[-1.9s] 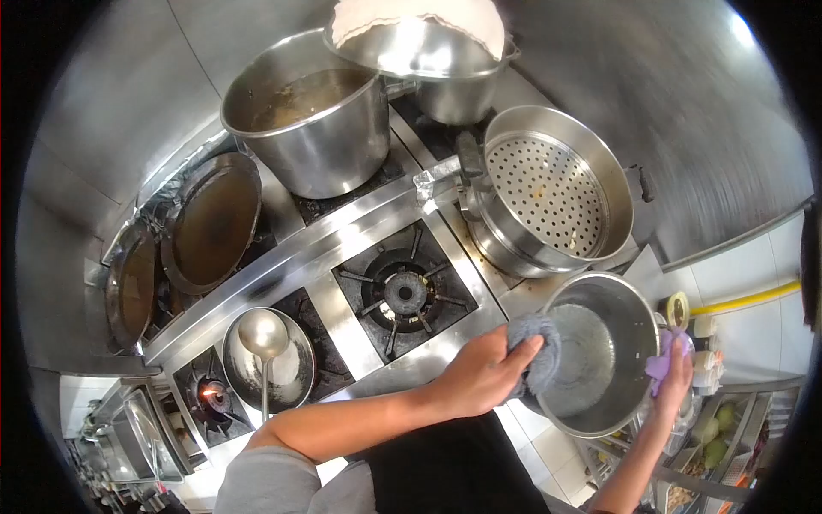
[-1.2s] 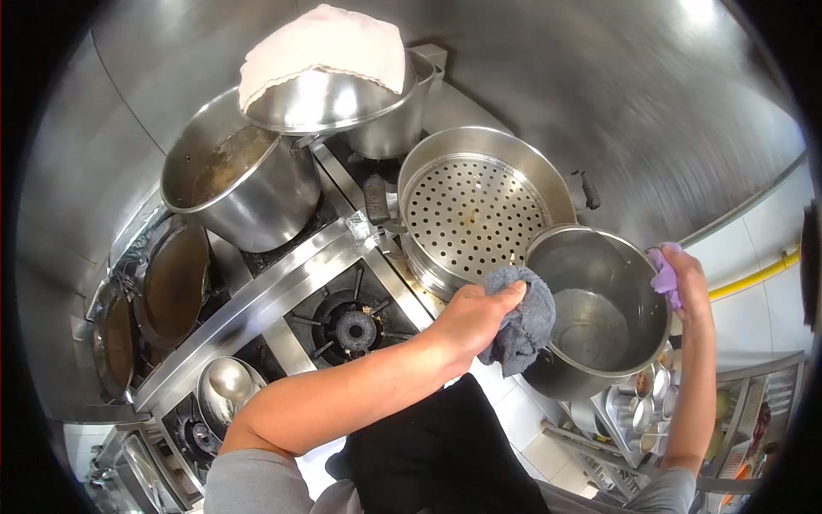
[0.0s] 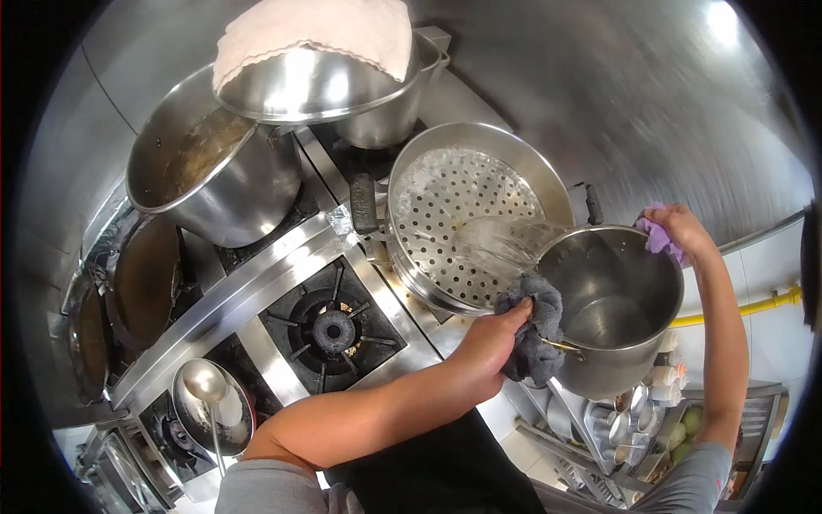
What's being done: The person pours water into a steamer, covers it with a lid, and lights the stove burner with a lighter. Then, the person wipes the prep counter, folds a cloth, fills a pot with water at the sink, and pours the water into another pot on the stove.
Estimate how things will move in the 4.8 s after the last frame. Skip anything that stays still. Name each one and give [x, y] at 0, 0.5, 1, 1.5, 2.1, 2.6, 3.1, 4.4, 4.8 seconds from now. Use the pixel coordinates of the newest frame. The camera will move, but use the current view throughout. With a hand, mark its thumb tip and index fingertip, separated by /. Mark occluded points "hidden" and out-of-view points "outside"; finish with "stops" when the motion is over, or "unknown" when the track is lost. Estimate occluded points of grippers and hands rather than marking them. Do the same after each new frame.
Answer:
medium steel pot: [606, 306] [606, 299] [604, 296] [599, 287] [591, 261] [616, 224] [608, 278] [262, 401] [273, 393]
gray cloth: [534, 329] [532, 337] [528, 336] [522, 335] [516, 330] [553, 322] [478, 331] [240, 420] [225, 407]
purple cloth: [659, 234] [653, 219] [648, 207] [630, 186] [598, 159] [584, 123] [738, 208] [333, 437] [397, 379]
left hand: [529, 301]/[546, 308] [529, 318]/[542, 322] [524, 328]/[540, 327] [519, 320]/[534, 320] [512, 320]/[532, 317] [551, 309]/[569, 311] [480, 320]/[497, 313] [247, 428]/[244, 430] [230, 413]/[224, 406]
right hand: [649, 209]/[647, 219] [642, 202]/[641, 211] [633, 190]/[638, 201] [609, 174]/[621, 177] [575, 151]/[585, 146] [558, 104]/[573, 100] [738, 160]/[718, 152] [308, 449]/[309, 433] [390, 394]/[400, 376]

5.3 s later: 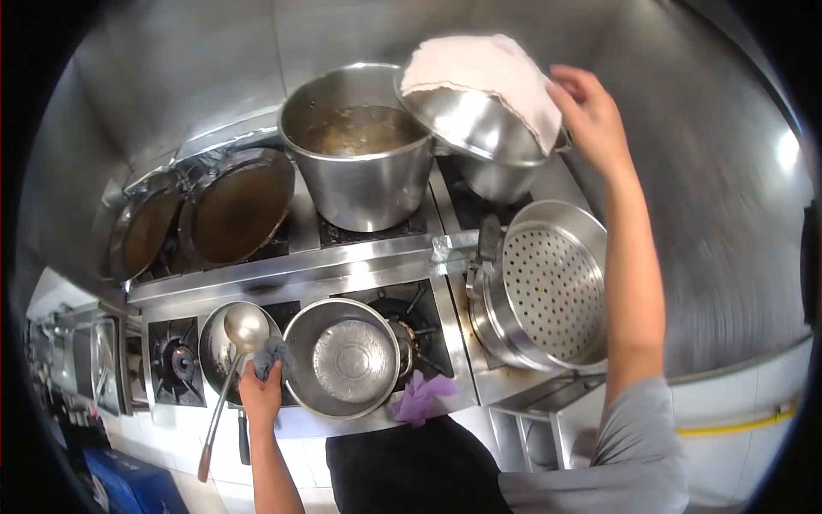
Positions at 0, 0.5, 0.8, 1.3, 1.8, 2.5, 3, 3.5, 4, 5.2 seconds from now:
medium steel pot: [340, 357] [337, 360] [336, 358] [342, 349] [350, 341] [311, 432] outside outside outside [371, 330]
gray cloth: [271, 356] [274, 358] [273, 360] [269, 363] [257, 363] [268, 474] outside outside outside [279, 465]
purple cloth: [421, 397] [421, 397] [421, 397] [421, 397] [421, 397] [413, 402] [388, 485] [370, 502] [370, 505] [358, 317]
domed steel lid with pink towel: [479, 100] [502, 138] [579, 148] [576, 286] [578, 285] [585, 284] stops
left hand: [276, 359]/[264, 361] [282, 360]/[270, 361] [281, 363]/[269, 365] [270, 365]/[263, 364] [257, 365]/[256, 364] [280, 488]/[274, 481] outside outside outside [262, 460]/[272, 446]
right hand: [550, 89]/[557, 74] [510, 48]/[520, 43] [623, 61]/[624, 57] [626, 242]/[627, 226] [621, 246]/[627, 227] [412, 426]/[412, 406] [386, 492]/[382, 486] [363, 512]/[360, 507] outside/[357, 506] [348, 380]/[352, 349]

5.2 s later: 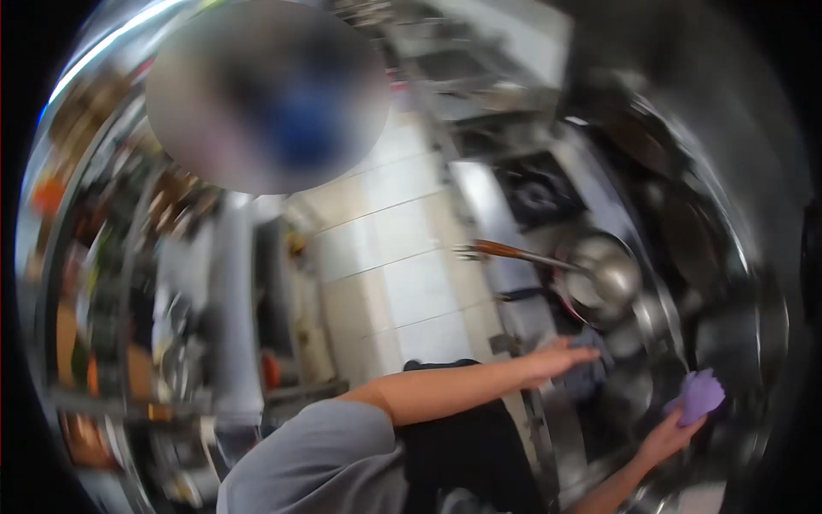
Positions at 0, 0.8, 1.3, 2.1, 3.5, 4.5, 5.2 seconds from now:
purple cloth: [697, 396] [227, 289] hidden hidden hidden hidden hidden
blue utility lighter: hidden hidden outside [558, 58] [589, 486] [600, 488] [571, 467]
left hand: [595, 350]/[599, 353] [227, 283]/[212, 293] [334, 260]/[322, 252] [443, 192]/[463, 173] [575, 485]/[592, 480] [594, 494]/[604, 483] [547, 470]/[572, 453]
right hand: [674, 408]/[691, 403] outside outside [553, 109]/[549, 108] [549, 504]/[544, 497] [547, 503]/[538, 504] [495, 481]/[489, 481]

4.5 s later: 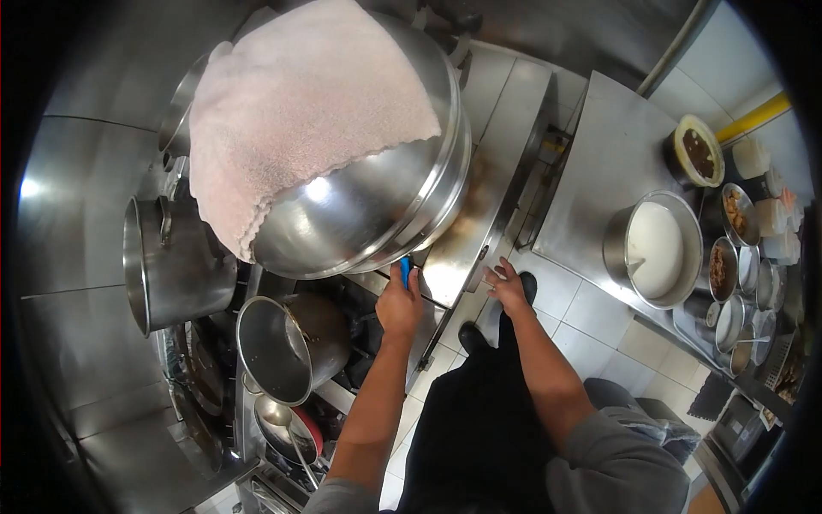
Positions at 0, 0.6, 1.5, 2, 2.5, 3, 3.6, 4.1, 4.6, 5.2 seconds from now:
gray cloth: hidden hidden hidden hidden hidden outside outside outside outside [258, 414]
purple cloth: hidden hidden hidden hidden outside outside outside outside [367, 379] [318, 301]
blue utility lighter: [405, 270] [378, 448] outside hidden hidden hidden hidden hidden hidden hidden
left hand: [415, 272]/[396, 265] [398, 471]/[369, 456] outside outside outside outside outside outside [308, 504]/[309, 494] [248, 388]/[254, 382]
right hand: [485, 270]/[500, 259] [511, 335]/[515, 340] [485, 402]/[492, 408] [451, 441]/[461, 435] [449, 411]/[453, 401] [417, 489]/[419, 482] outside outside [352, 395]/[349, 372] [295, 311]/[307, 296]

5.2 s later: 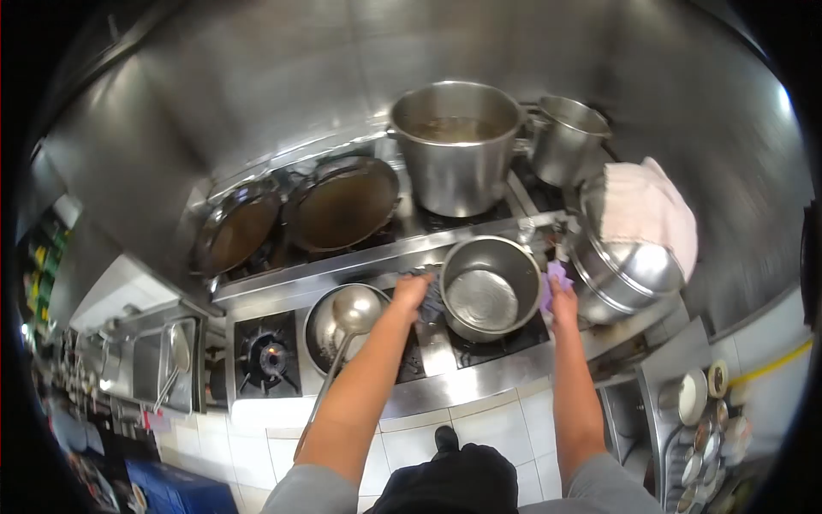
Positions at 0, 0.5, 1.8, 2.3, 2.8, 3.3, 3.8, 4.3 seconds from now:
medium steel pot: [488, 288] [396, 357] [131, 375] [158, 373] [146, 380] stops
gray cloth: [428, 296] [247, 402] outside outside [145, 479] [147, 473] [146, 497] outside
purple cloth: [555, 287] [530, 311] [140, 352] [170, 362] [126, 350] [131, 362] [136, 428] [154, 486]
left hand: [431, 272]/[435, 276] [278, 387]/[294, 383] outside outside [159, 488]/[162, 491] [161, 480]/[165, 486] [161, 498]/[168, 502] outside
right hand: [556, 277]/[553, 278] [521, 318]/[522, 296] [136, 355]/[136, 348] [163, 363]/[168, 357] [123, 346]/[120, 331] [127, 364]/[126, 354] [131, 428]/[131, 425] [149, 488]/[150, 488]

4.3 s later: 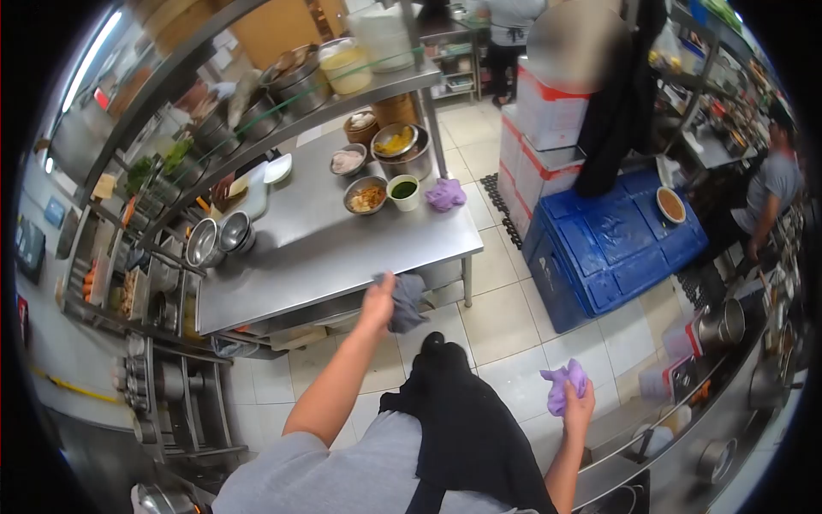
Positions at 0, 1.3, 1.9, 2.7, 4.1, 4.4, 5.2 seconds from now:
gray cloth: [406, 302] [239, 303] [297, 266] stops
purple cloth: [564, 385] [409, 276] [330, 237] [337, 227] [376, 211] [341, 234] [297, 303]
left hand: [384, 272]/[395, 282] [241, 288]/[229, 289] [270, 249]/[263, 244] [323, 228]/[328, 222] [346, 201]/[360, 204] [344, 248]/[352, 242] [294, 296]/[289, 296]
right hand: [568, 382]/[574, 373] [407, 272]/[412, 266] [337, 229]/[339, 233] [354, 212]/[354, 215] [412, 199]/[409, 205] [338, 240]/[335, 231] [325, 313]/[317, 300]

